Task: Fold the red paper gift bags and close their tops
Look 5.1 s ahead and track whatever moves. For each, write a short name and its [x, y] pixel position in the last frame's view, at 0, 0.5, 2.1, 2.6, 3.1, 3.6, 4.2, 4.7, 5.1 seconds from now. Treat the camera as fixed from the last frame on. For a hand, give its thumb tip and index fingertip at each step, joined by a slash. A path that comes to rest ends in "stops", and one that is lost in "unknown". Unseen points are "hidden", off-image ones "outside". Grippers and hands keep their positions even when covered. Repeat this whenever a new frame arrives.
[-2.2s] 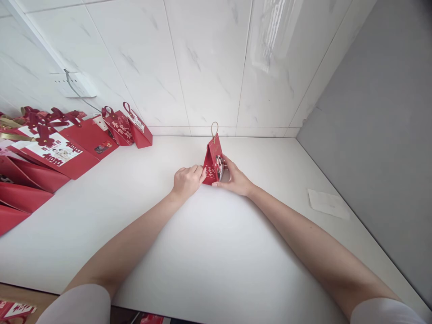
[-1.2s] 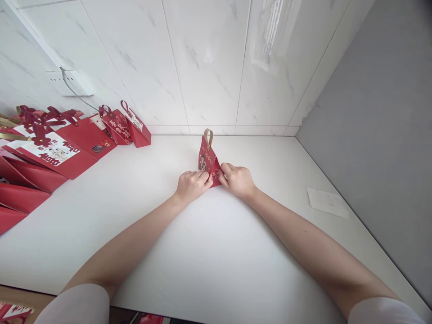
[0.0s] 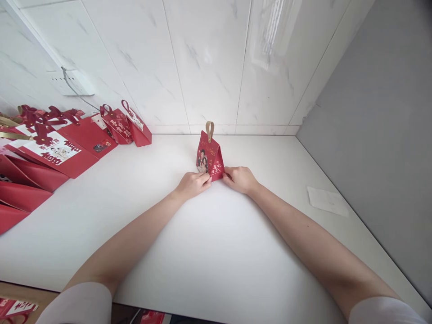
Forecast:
left hand: [208, 178]/[205, 184] [210, 176]/[205, 180] [198, 161]/[203, 157] [198, 160]/[203, 157] [198, 160]/[203, 157] [200, 162]/[195, 146] [203, 166]/[203, 152] [200, 166]/[206, 154] [209, 171]/[201, 155]
right hand: [225, 174]/[226, 179] [223, 177]/[225, 179] [223, 171]/[220, 161] [223, 171]/[220, 162] [223, 170]/[220, 162] [223, 167]/[224, 159] [219, 173]/[215, 157] [217, 178]/[214, 157] [225, 164]/[231, 167]

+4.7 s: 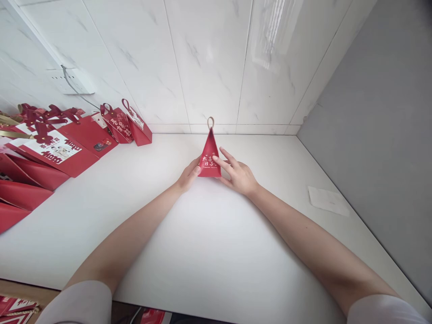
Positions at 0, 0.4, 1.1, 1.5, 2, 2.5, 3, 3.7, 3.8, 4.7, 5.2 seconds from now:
red gift bag with bride and groom picture and gold loop: [210, 158] [214, 162] [215, 158] [216, 163] [216, 163] [216, 163] [215, 163] [212, 162] [212, 162] [212, 169] [220, 174]
left hand: [200, 165]/[207, 153] [209, 171]/[201, 154] [209, 174]/[204, 174] [204, 166]/[196, 174] [201, 164]/[195, 174] [202, 164]/[197, 174] [203, 166]/[197, 175] [201, 162]/[194, 176] [202, 162]/[195, 176] [210, 175]/[208, 163] [219, 185]/[216, 170]
right hand: [218, 177]/[215, 156] [225, 164]/[232, 166] [228, 167]/[228, 165] [225, 165]/[227, 167] [231, 161]/[235, 170] [232, 161]/[236, 170] [224, 169]/[226, 154] [221, 174]/[219, 165] [221, 174]/[218, 165] [223, 167]/[225, 152] [223, 156]/[224, 161]

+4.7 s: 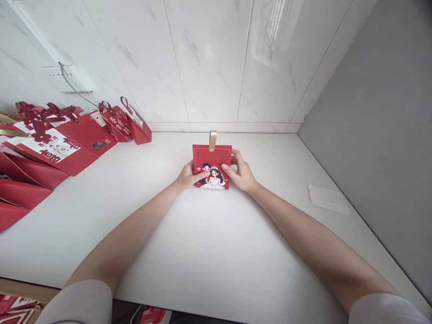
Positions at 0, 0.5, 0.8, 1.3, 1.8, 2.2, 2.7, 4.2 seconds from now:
red gift bag with bride and groom picture and gold loop: [212, 167] [220, 172] [222, 181] [228, 191] [228, 191] [230, 193] [230, 194] [230, 189]
left hand: [210, 173]/[208, 161] [218, 183]/[215, 168] [220, 182]/[216, 169] [227, 174]/[224, 173] [225, 173]/[224, 174] [232, 181]/[226, 175] [226, 173]/[222, 157] [227, 172]/[230, 171]
right hand: [223, 165]/[225, 151] [223, 155]/[223, 160] [227, 164]/[225, 167] [236, 177]/[236, 178] [237, 173]/[234, 175] [233, 163]/[227, 157] [232, 165]/[236, 158] [257, 173]/[262, 175]

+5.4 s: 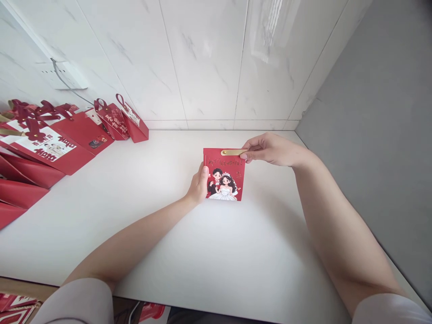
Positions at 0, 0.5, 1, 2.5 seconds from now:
red gift bag with bride and groom picture and gold loop: [224, 175] [224, 174] [224, 173] [234, 182]
left hand: [205, 166]/[215, 163] [204, 165]/[217, 164] [204, 164]/[217, 166] [220, 177]/[223, 166]

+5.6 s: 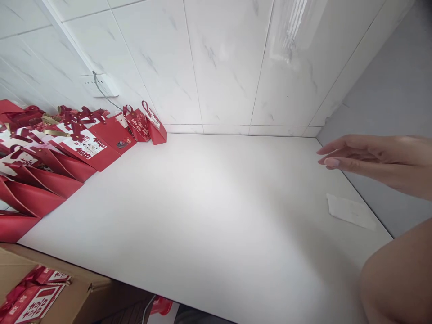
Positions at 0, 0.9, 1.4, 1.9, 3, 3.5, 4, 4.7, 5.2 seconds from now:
red gift bag with white panel, flower and red loop: [156, 127] [156, 127] [156, 127] [156, 127] [164, 120] [244, 137] [239, 150] [237, 153] [235, 154]
right hand: [326, 160]/[323, 156] [333, 162]/[327, 154] [287, 167]/[285, 167] [213, 201]/[223, 206] [214, 188]/[223, 195] [242, 155]/[244, 147] [246, 153]/[243, 163] [248, 155]/[245, 165] [248, 155]/[246, 166]

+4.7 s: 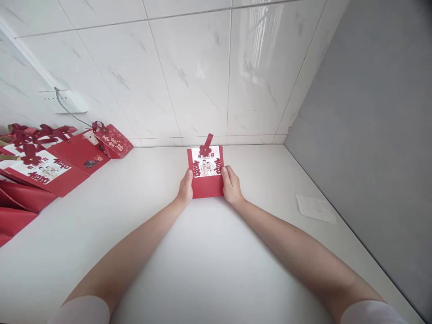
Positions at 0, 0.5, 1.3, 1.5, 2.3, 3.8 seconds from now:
right hand: [224, 168]/[223, 178] [224, 168]/[224, 178] [224, 167]/[223, 177] [224, 167]/[223, 176] [223, 168]/[223, 176] [213, 174]/[216, 176]

